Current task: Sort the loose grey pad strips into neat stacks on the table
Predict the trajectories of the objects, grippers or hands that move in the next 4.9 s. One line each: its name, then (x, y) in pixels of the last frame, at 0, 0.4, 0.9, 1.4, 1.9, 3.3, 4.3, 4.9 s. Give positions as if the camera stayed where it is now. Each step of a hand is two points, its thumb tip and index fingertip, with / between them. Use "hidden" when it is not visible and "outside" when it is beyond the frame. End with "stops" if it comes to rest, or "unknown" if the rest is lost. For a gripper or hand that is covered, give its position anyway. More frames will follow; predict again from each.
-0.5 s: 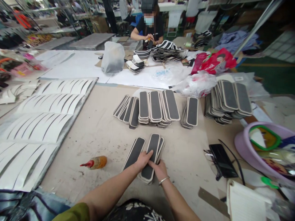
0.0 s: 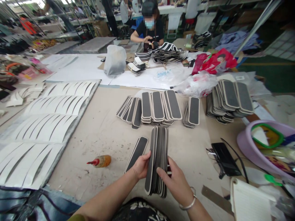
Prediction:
thick stack of grey pad strips: (157, 161) (161, 169) (162, 171) (162, 168) (161, 163) (160, 160) stops
left hand: (152, 151)/(161, 157) (152, 155)/(164, 163) (152, 156)/(165, 164) (151, 154)/(162, 161) (149, 152)/(159, 159) (149, 152)/(159, 158) (149, 152)/(160, 157) (150, 152)/(162, 159)
right hand: (159, 169)/(160, 157) (168, 178)/(165, 167) (168, 181)/(166, 170) (172, 177)/(179, 153) (169, 178)/(165, 169) (162, 175)/(166, 162) (163, 175)/(163, 160) (166, 175)/(163, 160)

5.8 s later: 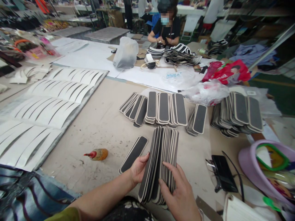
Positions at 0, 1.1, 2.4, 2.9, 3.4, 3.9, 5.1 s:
thick stack of grey pad strips: (159, 165) (158, 165) (158, 164) (154, 170) (159, 167) (159, 167) (156, 173)
left hand: (151, 154)/(163, 162) (150, 154)/(163, 162) (151, 154)/(161, 161) (150, 163)/(158, 168) (151, 160)/(159, 165) (152, 159)/(160, 165) (145, 159)/(157, 167)
right hand: (165, 180)/(165, 164) (164, 178)/(163, 163) (165, 178)/(162, 162) (159, 185)/(158, 168) (163, 182)/(174, 162) (165, 179)/(172, 159) (163, 196)/(169, 168)

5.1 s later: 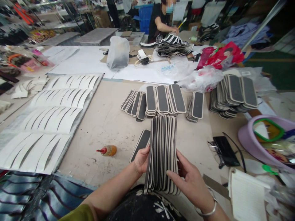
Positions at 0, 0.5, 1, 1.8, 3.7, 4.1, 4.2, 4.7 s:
thick stack of grey pad strips: (162, 155) (163, 153) (162, 151) (162, 149) (162, 147) stops
right hand: (170, 170)/(173, 148) (171, 167)/(174, 146) (170, 164)/(173, 143) (171, 163)/(178, 139) (172, 162)/(173, 144) (173, 162)/(171, 147) (173, 162)/(168, 152) (167, 162)/(167, 154)

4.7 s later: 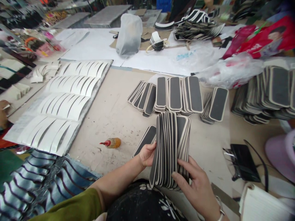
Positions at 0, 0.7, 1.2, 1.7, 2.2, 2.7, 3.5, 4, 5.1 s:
thick stack of grey pad strips: (171, 150) (170, 152) (170, 152) (171, 152) (171, 149) (172, 149) (173, 150) (171, 153) (198, 153)
left hand: (157, 143)/(165, 149) (156, 144)/(165, 149) (156, 144)/(166, 149) (156, 143)/(167, 149) (157, 143)/(165, 147) (157, 144)/(165, 148) (158, 144)/(164, 150) (163, 146)/(169, 144) (191, 147)/(202, 152)
right hand: (175, 172)/(175, 162) (168, 175)/(173, 162) (169, 174)/(173, 161) (168, 174)/(174, 161) (174, 174)/(175, 162) (175, 175)/(176, 164) (175, 176)/(175, 166) (179, 173)/(180, 158) (194, 168)/(210, 156)

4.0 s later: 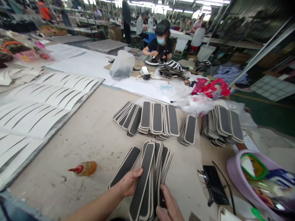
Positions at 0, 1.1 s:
thick stack of grey pad strips: (151, 179) (176, 178)
left hand: (144, 171)/(149, 169) (169, 171)/(179, 176)
right hand: (158, 205)/(159, 185) (173, 196)/(186, 180)

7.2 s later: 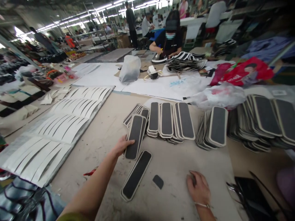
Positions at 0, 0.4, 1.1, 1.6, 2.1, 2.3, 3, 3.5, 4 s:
thin stack of grey pad strips: (137, 175) (137, 175) (138, 182) (145, 194) (174, 192) (172, 189) (192, 220) outside outside
small stack of grey pad strips: (135, 137) (135, 177) (138, 183) (144, 192) (171, 190) (171, 191) (178, 203) (172, 220) (170, 220)
left hand: (137, 140)/(135, 136) (136, 181)/(135, 171) (142, 177)/(135, 172) (146, 188)/(149, 174) (157, 185)/(156, 178) (172, 205)/(171, 183) (177, 183)/(184, 183) (167, 178)/(188, 197) (166, 178)/(187, 207)
right hand: (189, 176)/(191, 171) (190, 177)/(191, 171) (144, 190)/(145, 172) (147, 194)/(154, 176) (182, 206)/(178, 189) (178, 208)/(180, 196) (177, 208)/(183, 190) outside/(184, 202) outside/(181, 203)

